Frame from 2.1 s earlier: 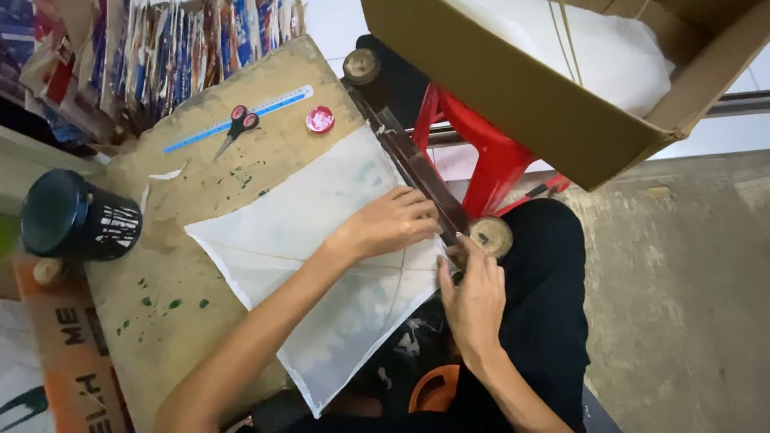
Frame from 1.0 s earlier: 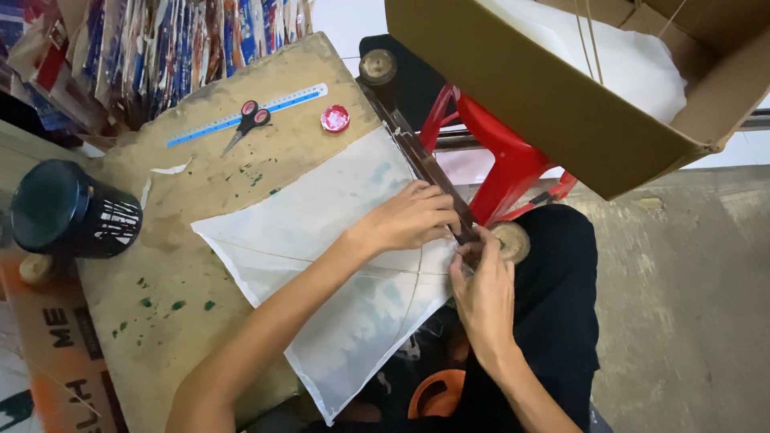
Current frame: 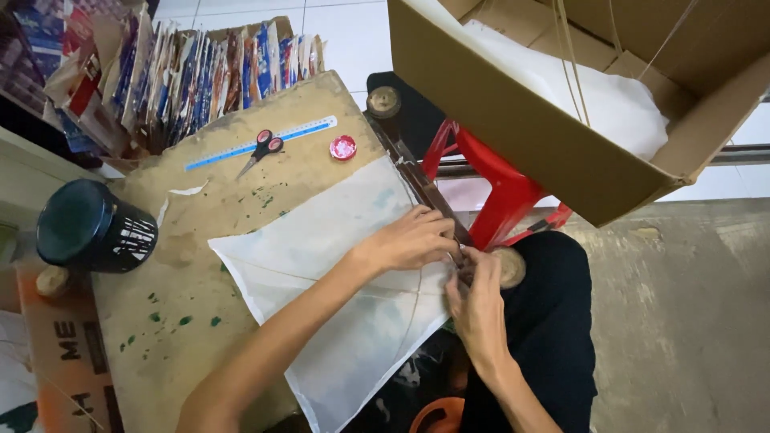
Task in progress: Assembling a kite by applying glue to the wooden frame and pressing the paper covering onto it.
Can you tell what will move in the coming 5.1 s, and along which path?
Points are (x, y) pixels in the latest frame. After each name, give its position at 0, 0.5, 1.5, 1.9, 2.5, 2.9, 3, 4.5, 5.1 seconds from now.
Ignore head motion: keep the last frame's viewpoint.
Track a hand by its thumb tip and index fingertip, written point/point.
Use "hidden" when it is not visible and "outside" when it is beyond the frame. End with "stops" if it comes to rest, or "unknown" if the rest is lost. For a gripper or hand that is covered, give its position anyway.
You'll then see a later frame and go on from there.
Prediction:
left hand: (446, 261)/(452, 257) (437, 253)/(450, 257) (456, 243)/(450, 254) (443, 254)/(443, 258) (449, 254)/(446, 253) (449, 261)/(447, 252) (448, 260)/(446, 251) (401, 162)/(398, 161) (405, 176)/(403, 171)
right hand: (449, 277)/(463, 250) (454, 277)/(464, 251) (458, 276)/(474, 251) (460, 276)/(477, 252) (460, 273)/(472, 248) (459, 274)/(469, 248) (458, 275)/(469, 247) (417, 190)/(424, 166) (416, 196)/(423, 169)

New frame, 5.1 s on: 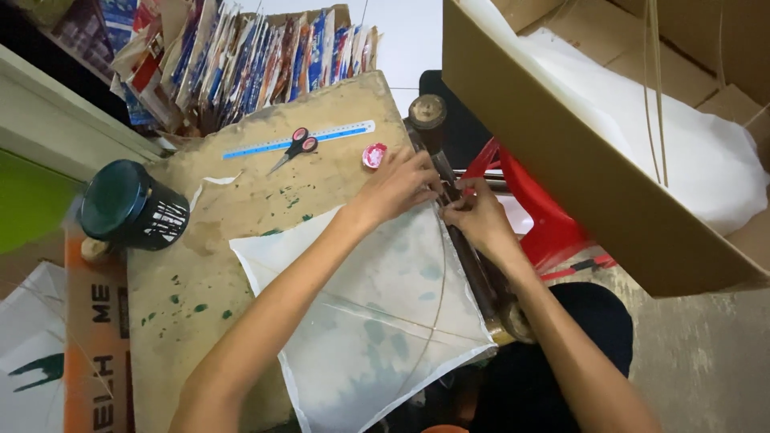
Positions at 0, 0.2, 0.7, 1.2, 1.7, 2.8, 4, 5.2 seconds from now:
left hand: (434, 196)/(433, 190) (434, 201)/(435, 196) (436, 199)/(436, 193) (432, 200)/(439, 197) (432, 203)/(434, 198) (444, 226)/(444, 225) (445, 228)/(443, 225) (446, 237)/(452, 231)
right hand: (443, 219)/(455, 190) (443, 213)/(453, 189) (441, 212)/(451, 188) (440, 220)/(453, 189) (435, 216)/(448, 183) (450, 239)/(470, 195) (450, 248)/(463, 199) (467, 257)/(475, 214)

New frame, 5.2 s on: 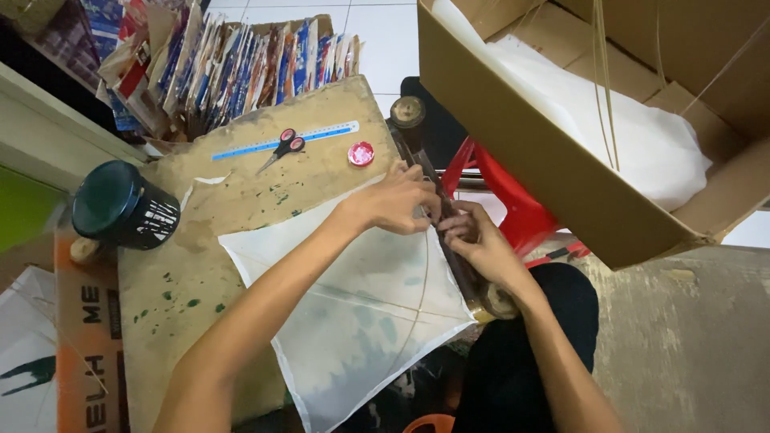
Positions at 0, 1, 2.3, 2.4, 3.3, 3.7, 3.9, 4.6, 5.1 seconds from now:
left hand: (427, 225)/(433, 220) (437, 238)/(435, 232) (440, 239)/(433, 234) (442, 240)/(435, 233) (438, 238)/(436, 231) (425, 233)/(423, 235) (411, 237)/(425, 239) (395, 242)/(423, 230) (407, 209)/(423, 199)
right hand: (448, 244)/(453, 205) (453, 252)/(456, 213) (443, 253)/(445, 218) (443, 253)/(445, 218) (445, 267)/(458, 223) (432, 272)/(439, 237) (432, 283)/(436, 250) (419, 256)/(453, 217) (448, 231)/(473, 200)

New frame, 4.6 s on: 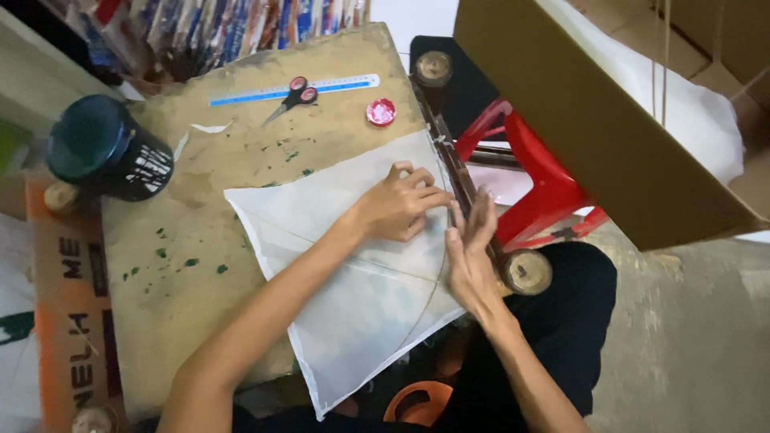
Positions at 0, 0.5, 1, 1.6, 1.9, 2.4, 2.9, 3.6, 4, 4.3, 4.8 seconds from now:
left hand: (419, 213)/(451, 202) (437, 178)/(455, 169) (448, 168)/(449, 161) (441, 163)/(447, 157) (435, 163)/(445, 160) (439, 160)/(443, 163) (413, 175)/(430, 177) (420, 138)/(421, 132) (415, 137)/(411, 129) (417, 137)/(412, 136) (422, 139)/(415, 140)
right hand: (454, 230)/(492, 190) (476, 205)/(506, 174) (454, 191)/(495, 164) (459, 194)/(492, 166) (457, 195)/(488, 163) (448, 203)/(459, 165) (455, 195)/(481, 155) (442, 164)/(470, 129) stops

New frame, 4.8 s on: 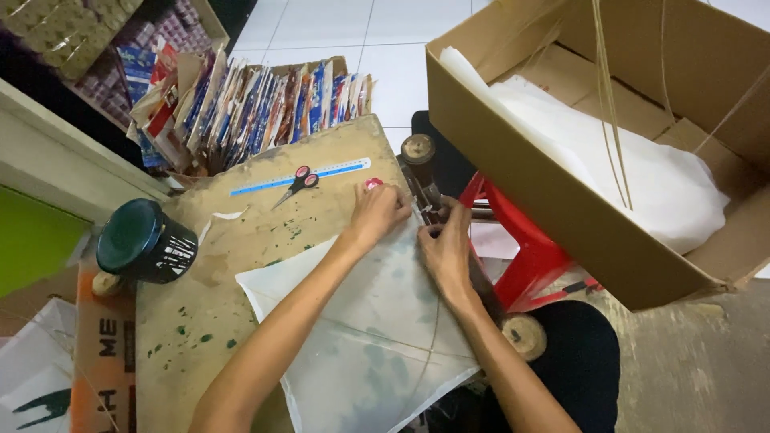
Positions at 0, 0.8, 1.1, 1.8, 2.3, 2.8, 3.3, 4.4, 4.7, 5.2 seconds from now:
left hand: (409, 210)/(404, 210) (409, 213)/(405, 207) (412, 213)/(407, 206) (405, 211)/(409, 198) (407, 210)/(408, 197) (413, 216)/(407, 196) (421, 215)/(409, 195) (420, 212)/(413, 187) (415, 207)/(415, 185) (427, 198)/(420, 186)
right hand: (425, 230)/(442, 201) (426, 199)/(413, 165) (426, 203)/(408, 168) (419, 206)/(399, 169) (419, 204)/(398, 177) (426, 203)/(401, 179) (427, 199)/(404, 182) (426, 190)/(416, 165) (427, 215)/(432, 190) (422, 218)/(434, 201)

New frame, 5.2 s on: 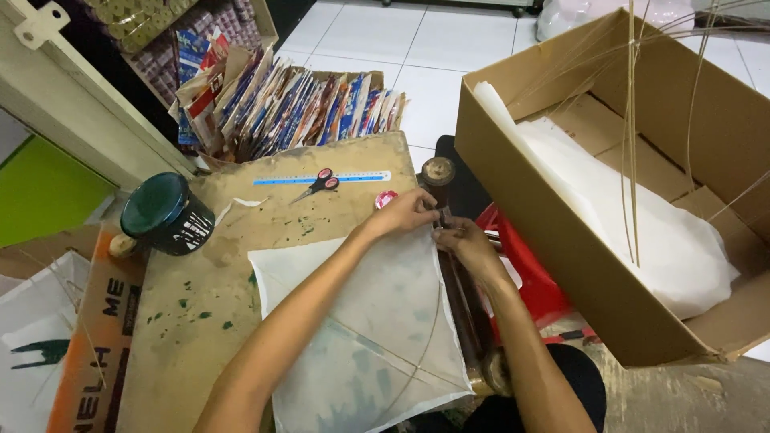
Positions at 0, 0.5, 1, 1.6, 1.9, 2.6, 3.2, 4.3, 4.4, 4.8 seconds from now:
white diamond kite with bamboo frame: (359, 336) (359, 337) (358, 340) (358, 339) (358, 340) (359, 343) (356, 342) (351, 347) stops
left hand: (439, 216)/(434, 203) (429, 217)/(435, 202) (428, 215)/(438, 202) (427, 211)/(437, 198) (430, 217)/(430, 214) (427, 227)/(423, 223) (432, 216)/(440, 217) (440, 256)/(452, 243) (432, 258)/(451, 247) (442, 267)/(455, 257)
right hand: (431, 234)/(445, 220) (433, 238)/(448, 217) (447, 226)/(454, 212) (432, 238)/(443, 221) (431, 242)/(444, 216) (435, 241)/(450, 218) (433, 231)/(450, 214) (436, 287)/(451, 251) (436, 290)/(452, 254) (450, 329)/(460, 281)

